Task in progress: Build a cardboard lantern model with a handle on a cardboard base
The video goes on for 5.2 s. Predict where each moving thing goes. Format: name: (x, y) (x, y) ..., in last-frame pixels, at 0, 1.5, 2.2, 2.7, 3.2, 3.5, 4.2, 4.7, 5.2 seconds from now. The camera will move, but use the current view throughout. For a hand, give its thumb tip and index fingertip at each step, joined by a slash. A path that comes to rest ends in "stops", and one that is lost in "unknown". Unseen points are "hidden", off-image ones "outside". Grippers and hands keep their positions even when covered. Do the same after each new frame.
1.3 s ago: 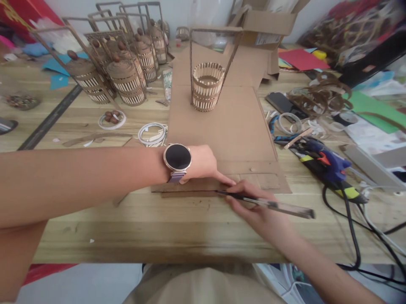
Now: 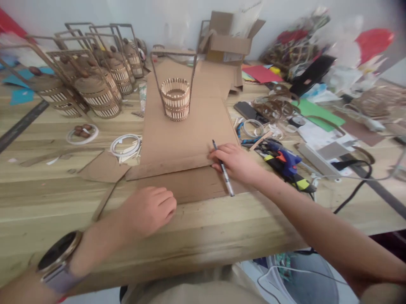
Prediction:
black and white pen: (223, 169) (217, 157) stops
yellow and black utility knife: (287, 173) (284, 166) (283, 166) (282, 166) (302, 178) (261, 170) (206, 171) (207, 179) (209, 187)
right hand: (213, 165)/(210, 161) (292, 174)/(291, 172) (296, 177)/(297, 184) (292, 179)/(294, 180) (317, 185)/(307, 195) (260, 182)/(256, 180) (194, 176)/(195, 173) (203, 164)/(194, 180) (202, 180)/(196, 175)

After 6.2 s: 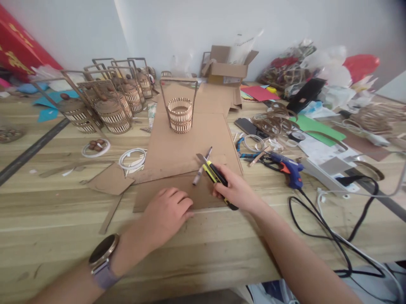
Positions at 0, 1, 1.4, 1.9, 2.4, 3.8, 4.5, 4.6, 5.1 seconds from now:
black and white pen: (202, 166) (198, 158) stops
yellow and black utility knife: (217, 180) (219, 182) (220, 190) (214, 197) (215, 198) (221, 197) (227, 197) (227, 197) (233, 197)
left hand: (189, 212)/(189, 210) (181, 168)/(184, 160) (188, 180)/(188, 162) stops
right hand: (215, 186)/(207, 168) (210, 175)/(210, 174) (214, 194)/(211, 194) (203, 203)/(205, 200) (208, 200)/(205, 200) (218, 200)/(203, 205) (219, 201)/(206, 203) (222, 201)/(208, 203) (232, 199)/(216, 199)

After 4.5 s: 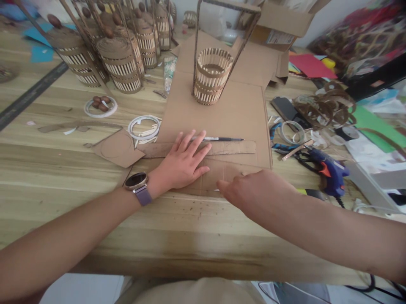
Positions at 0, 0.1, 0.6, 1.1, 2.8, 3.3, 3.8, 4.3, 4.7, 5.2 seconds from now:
yellow and black utility knife: (251, 191) (251, 191) (257, 192) (261, 193) (280, 195) (289, 196) (297, 197) (304, 198) (309, 199) (319, 201)
right hand: (239, 193)/(224, 191) (242, 193)/(225, 192) (255, 194)/(235, 190) (256, 194)/(238, 190) (271, 193)/(255, 195) (279, 194)/(259, 192) (282, 194)/(267, 193) unknown

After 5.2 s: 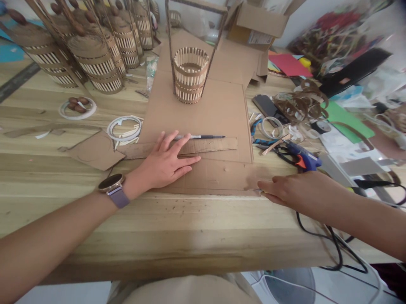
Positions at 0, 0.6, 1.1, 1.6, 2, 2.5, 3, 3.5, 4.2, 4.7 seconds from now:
yellow and black utility knife: (293, 191) (299, 192) (307, 193) (325, 193) (232, 188) (225, 187) (243, 187) (269, 189) (294, 192) (316, 188)
right hand: (268, 190)/(270, 191) (274, 191)/(273, 191) (279, 192)/(283, 195) (291, 192)/(297, 193) (220, 191)/(223, 187) (212, 188)/(213, 187) (231, 185)/(225, 187) (258, 187)/(249, 188) (270, 190)/(268, 189) (285, 186)/(291, 188)

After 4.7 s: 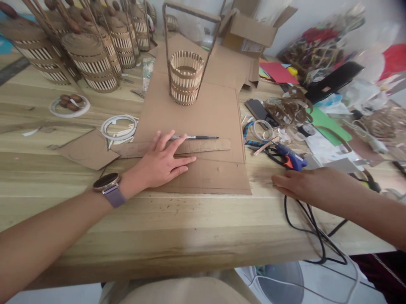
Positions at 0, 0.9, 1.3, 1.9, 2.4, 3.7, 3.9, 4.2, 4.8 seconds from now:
yellow and black utility knife: (301, 186) (222, 185) (226, 185) (263, 188) (283, 191) (221, 185) (224, 185) (244, 186) (288, 191)
right hand: (274, 185)/(280, 186) (208, 187)/(209, 184) (215, 183)/(211, 185) (248, 186)/(245, 187) (263, 191)/(268, 193) (203, 186)/(204, 184) (206, 184)/(206, 185) (229, 185)/(223, 185) (262, 191)/(265, 191)

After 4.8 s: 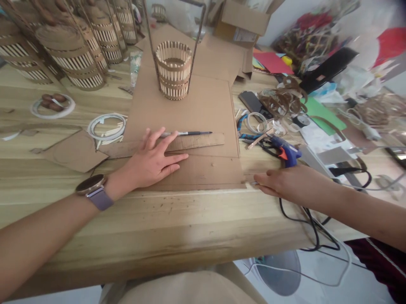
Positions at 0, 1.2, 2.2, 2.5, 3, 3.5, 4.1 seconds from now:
yellow and black utility knife: (282, 183) (214, 182) (286, 184) (273, 183) (230, 187) (209, 185) (181, 183)
left hand: (176, 164)/(186, 157) (179, 165)/(186, 157) (176, 164)/(186, 157) (177, 162)/(186, 155) (122, 189)/(129, 173) (112, 168)/(125, 152) (174, 164)/(181, 147)
right hand: (257, 184)/(260, 185) (196, 184)/(198, 182) (265, 182)/(268, 184) (257, 184)/(261, 181) (220, 186)/(214, 178) unknown

